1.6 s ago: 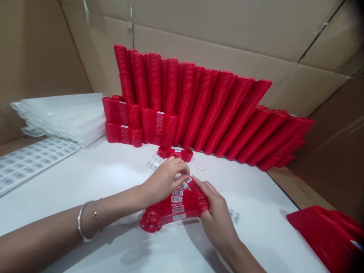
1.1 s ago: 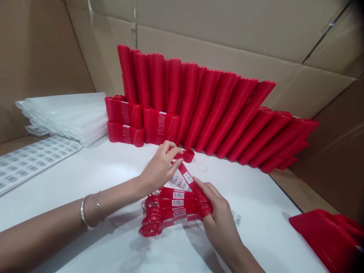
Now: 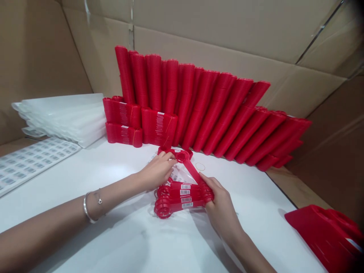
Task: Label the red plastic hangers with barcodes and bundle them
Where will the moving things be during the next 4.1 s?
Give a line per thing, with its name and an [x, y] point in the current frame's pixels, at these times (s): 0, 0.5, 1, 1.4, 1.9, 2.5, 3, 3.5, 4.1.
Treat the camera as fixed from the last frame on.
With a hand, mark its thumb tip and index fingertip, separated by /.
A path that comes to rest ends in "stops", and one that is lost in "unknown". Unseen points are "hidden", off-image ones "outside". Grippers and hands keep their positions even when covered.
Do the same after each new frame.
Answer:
stack of red hangers with barcodes: [184, 193] [183, 193] [181, 198] [179, 200] [178, 198] [185, 193] [183, 193] [179, 197] [177, 199]
left hand: [174, 169]/[178, 168] [171, 166]/[172, 169] [191, 173]/[191, 176] [191, 173]/[188, 177] [188, 166]/[182, 157] [174, 163]/[175, 165] [172, 169]/[170, 170] [192, 172]/[188, 174] [190, 172]/[187, 174]
right hand: [209, 198]/[197, 172] [210, 201]/[195, 175] [206, 199]/[192, 172] [203, 201]/[192, 172] [200, 199]/[193, 172] [206, 194]/[197, 171] [206, 198]/[194, 173] [201, 197]/[193, 172] [200, 198]/[191, 173]

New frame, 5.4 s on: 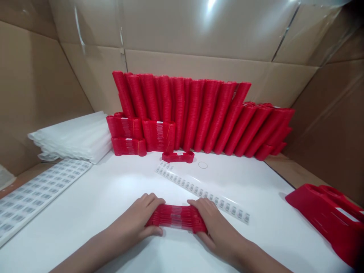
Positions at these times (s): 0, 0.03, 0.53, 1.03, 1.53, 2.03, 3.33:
stack of red hangers with barcodes: [176, 217] [176, 217] [180, 149] [179, 151] [175, 148] stops
thin rubber band: [202, 165] [202, 165] [202, 165] [202, 165] [199, 161] [198, 156] [185, 152]
left hand: [165, 232]/[167, 209] [164, 233]/[166, 209] [174, 138]/[171, 144] [170, 142]/[170, 143] [166, 141]/[166, 143] stops
right hand: [199, 228]/[186, 208] [200, 229]/[187, 208] [190, 142]/[190, 143] [181, 151]/[182, 152] [197, 156]/[198, 159] [199, 154]/[199, 155] [182, 163]/[182, 153]

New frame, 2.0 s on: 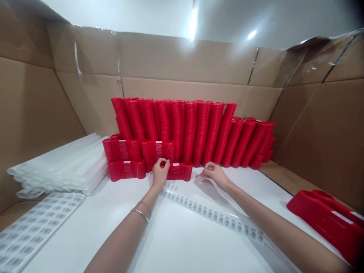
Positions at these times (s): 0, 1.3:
thin rubber band: [202, 174] [190, 171]
right hand: [202, 171]/[202, 172] [187, 182]/[185, 171]

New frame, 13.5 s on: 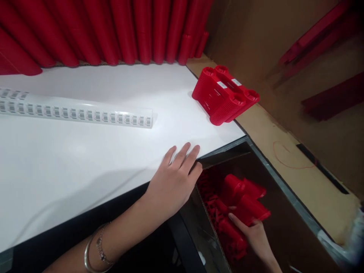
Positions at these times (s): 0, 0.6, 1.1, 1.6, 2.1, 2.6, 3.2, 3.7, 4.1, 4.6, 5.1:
thin stack of red plastic hangers: [250, 212] hidden hidden hidden hidden outside hidden hidden hidden hidden hidden
stack of red plastic hangers: [236, 193] [36, 43] outside outside outside outside outside outside outside [24, 57] [26, 58]
left hand: [193, 177]/[199, 166] [28, 87]/[27, 22] outside outside outside outside outside outside outside outside outside/[8, 45]
right hand: [231, 215]/[231, 208] [75, 124]/[85, 110] outside outside outside [97, 65]/[103, 71] outside outside [23, 52]/[22, 49] [32, 57]/[31, 40] [53, 44]/[69, 55]

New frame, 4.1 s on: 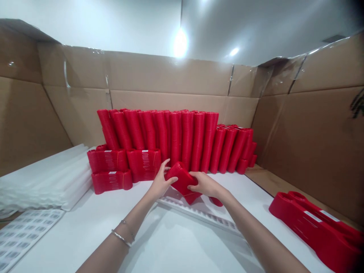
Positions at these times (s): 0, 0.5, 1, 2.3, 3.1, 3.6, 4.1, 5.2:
stack of red plastic hangers: [183, 180] [186, 187] [185, 186] [182, 183] [181, 168] [167, 182] [185, 206] [181, 210]
left hand: [177, 177]/[169, 159] [177, 186]/[175, 167] [178, 183]/[181, 181] [173, 188]/[176, 177] [173, 170]/[169, 156] [167, 158]/[167, 151] [161, 190]/[166, 191] [184, 210]/[183, 216]
right hand: [190, 187]/[187, 184] [190, 188]/[187, 177] [197, 181]/[202, 185] [192, 190]/[186, 174] [190, 182]/[186, 173] [178, 200]/[167, 194] [195, 227]/[187, 219] [192, 231]/[184, 222]

